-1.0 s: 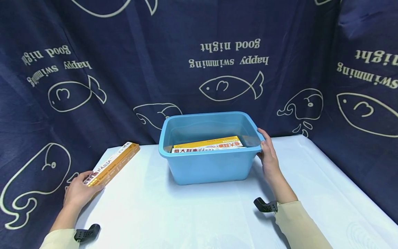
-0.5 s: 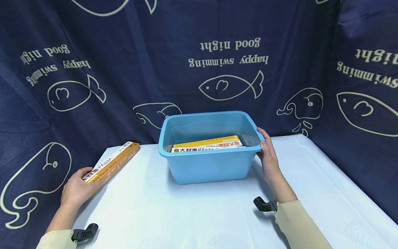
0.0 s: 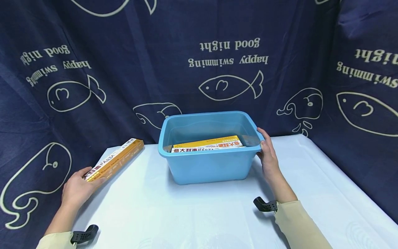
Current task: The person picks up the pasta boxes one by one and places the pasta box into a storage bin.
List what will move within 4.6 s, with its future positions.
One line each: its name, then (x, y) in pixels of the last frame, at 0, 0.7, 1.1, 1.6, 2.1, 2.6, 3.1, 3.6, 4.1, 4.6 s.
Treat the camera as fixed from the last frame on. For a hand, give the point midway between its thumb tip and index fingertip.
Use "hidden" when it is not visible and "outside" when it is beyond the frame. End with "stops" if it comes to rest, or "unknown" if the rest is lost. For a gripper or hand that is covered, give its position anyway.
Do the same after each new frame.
orange and white pasta box: (115, 161) (122, 155) (128, 147) (130, 140) (138, 136) (148, 134) (161, 128) (172, 125) (179, 125) (188, 124)
left hand: (94, 174) (103, 168) (110, 161) (112, 154) (119, 150) (129, 146) (141, 139) (152, 133) (159, 130) (167, 127)

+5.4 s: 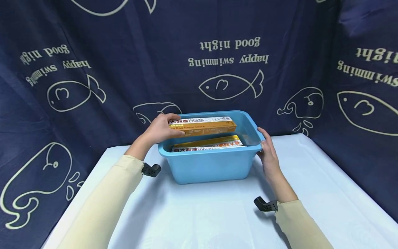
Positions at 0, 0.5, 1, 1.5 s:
orange and white pasta box: (202, 127) (206, 133) (208, 138) (208, 139)

